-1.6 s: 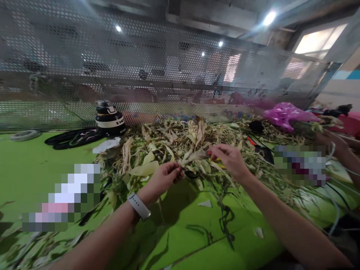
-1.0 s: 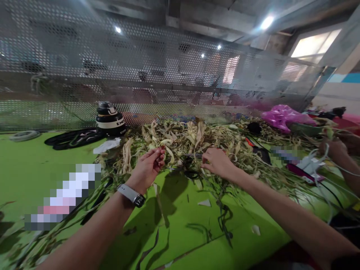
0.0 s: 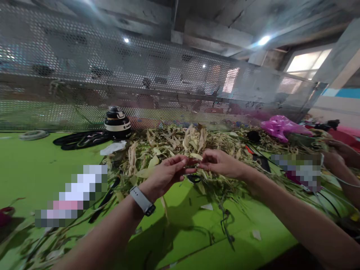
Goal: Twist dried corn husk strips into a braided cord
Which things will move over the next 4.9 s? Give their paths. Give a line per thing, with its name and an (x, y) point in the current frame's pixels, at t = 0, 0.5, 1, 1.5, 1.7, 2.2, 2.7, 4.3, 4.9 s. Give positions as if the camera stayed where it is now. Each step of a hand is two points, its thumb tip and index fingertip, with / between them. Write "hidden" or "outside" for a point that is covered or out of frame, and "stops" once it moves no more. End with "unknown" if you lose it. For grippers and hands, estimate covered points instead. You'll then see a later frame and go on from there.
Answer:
dried corn husk strip: (194, 156) (194, 156) (164, 110) (174, 137) (178, 145) (197, 163) (219, 172) (208, 185) (189, 180)
left hand: (190, 162)/(189, 162) (189, 163)/(188, 161) (167, 140)/(166, 132) unknown
right hand: (198, 168)/(202, 167) (207, 166)/(208, 168) (198, 166)/(200, 168) (219, 124)/(218, 130) (227, 161)/(227, 163) (203, 172)/(202, 180) (216, 158)/(218, 161) (205, 175)/(207, 181) (200, 190)/(201, 197)

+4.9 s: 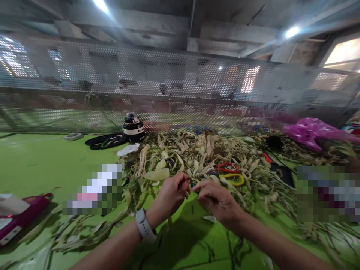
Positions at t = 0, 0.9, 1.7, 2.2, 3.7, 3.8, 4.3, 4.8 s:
dried corn husk strip: (190, 187) (190, 185) (194, 183) (195, 185) (196, 187) (195, 186) (197, 189) (195, 197)
left hand: (189, 181)/(190, 189) (191, 185)/(191, 185) (194, 188)/(194, 187) (195, 190)/(196, 188) (193, 191)/(195, 193) (193, 192)/(195, 194) (194, 195)/(197, 199) (196, 195)/(195, 203)
right hand: (199, 200)/(200, 208) (190, 196)/(192, 198) (190, 195)/(188, 196) (191, 195)/(188, 197) (196, 192)/(200, 203) (194, 193)/(195, 201) (196, 198)/(200, 208) (195, 202)/(200, 213)

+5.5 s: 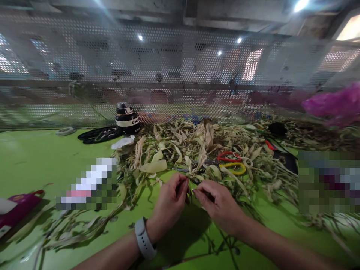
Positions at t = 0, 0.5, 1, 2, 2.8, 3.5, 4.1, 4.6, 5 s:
dried corn husk strip: (190, 191) (191, 188) (193, 186) (194, 189) (205, 199) (206, 201) (203, 215) (202, 217) (202, 224)
left hand: (189, 182)/(190, 186) (192, 183)/(192, 187) (193, 186)/(193, 188) (195, 188)/(194, 190) (201, 201)/(204, 201) (198, 209)/(207, 209) (207, 209)/(202, 212) (205, 218)/(202, 223) (199, 223)/(199, 221)
right hand: (196, 192)/(198, 201) (201, 194)/(203, 202) (192, 197)/(201, 205) (195, 194)/(201, 205) (202, 175)/(206, 185) (205, 171)/(210, 179) (202, 184)/(205, 188) (185, 192)/(190, 193) (190, 194)/(190, 193)

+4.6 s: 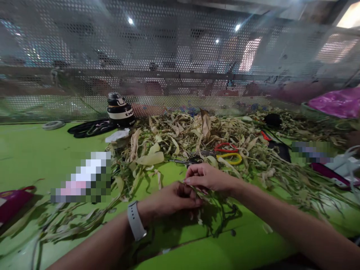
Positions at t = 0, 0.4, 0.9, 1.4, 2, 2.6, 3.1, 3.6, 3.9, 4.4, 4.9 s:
dried corn husk strip: (200, 204) (200, 211) (192, 198) (192, 199) (193, 192) (193, 194) (190, 192) (193, 192) (198, 190) (200, 207) (193, 202)
left hand: (203, 205)/(200, 210) (198, 210)/(198, 208) (187, 197)/(195, 197) (187, 201)/(185, 211) (190, 203)/(193, 197) (191, 207)/(195, 201) (193, 208)/(197, 202) (191, 209)/(197, 204) (189, 210)/(193, 209) (195, 200)/(192, 202) (190, 188)/(190, 173)
right hand: (184, 182)/(188, 183) (189, 184)/(188, 183) (191, 184)/(191, 186) (190, 187)/(190, 188) (197, 195)/(186, 194) (192, 193)/(190, 195) (188, 190)/(194, 194) (191, 182)/(197, 185) (199, 172)/(204, 172) (190, 182)/(196, 191) (192, 185)/(180, 166)

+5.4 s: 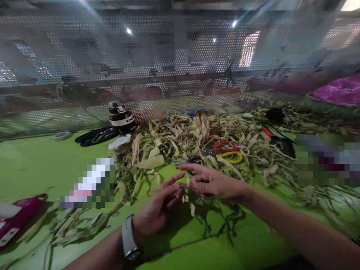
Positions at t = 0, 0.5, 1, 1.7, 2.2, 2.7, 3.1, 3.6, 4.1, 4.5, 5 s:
dried corn husk strip: (190, 197) (190, 194) (190, 190) (188, 190) (188, 186) (188, 190) (190, 193) (190, 185) (191, 188) (187, 190) (177, 178)
left hand: (183, 185)/(183, 175) (182, 187)/(183, 177) (180, 189)/(182, 178) (181, 186)/(183, 178) (180, 186)/(182, 177) (187, 189)/(183, 190) (192, 197)/(186, 205) (183, 185)/(183, 198) (186, 194)/(185, 197) (180, 184)/(181, 187) (170, 173)/(167, 177)
right hand: (191, 189)/(178, 170) (192, 184)/(182, 176) (199, 181)/(199, 185) (189, 179)/(194, 187) (188, 186)/(186, 194) (191, 176)/(194, 184) (188, 182)/(192, 189) (188, 210)/(191, 215) (194, 212)/(200, 221) (191, 200)/(195, 203) (199, 171)/(200, 174)

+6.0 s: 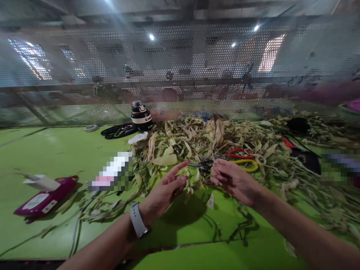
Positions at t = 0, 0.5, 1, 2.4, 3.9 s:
dried corn husk strip: (192, 182) (210, 192) (214, 195) (201, 178) (183, 162)
black-handled scissors: (204, 167) (204, 167) (204, 167) (204, 167) (208, 174)
left hand: (188, 177)/(189, 164) (201, 192)/(202, 172) (216, 197)/(220, 190) (203, 180)/(201, 175) (185, 160)/(182, 161)
right hand: (213, 166)/(221, 172) (224, 160)/(230, 162) (233, 155)/(240, 159) (206, 169)/(208, 183) (222, 176)/(214, 170)

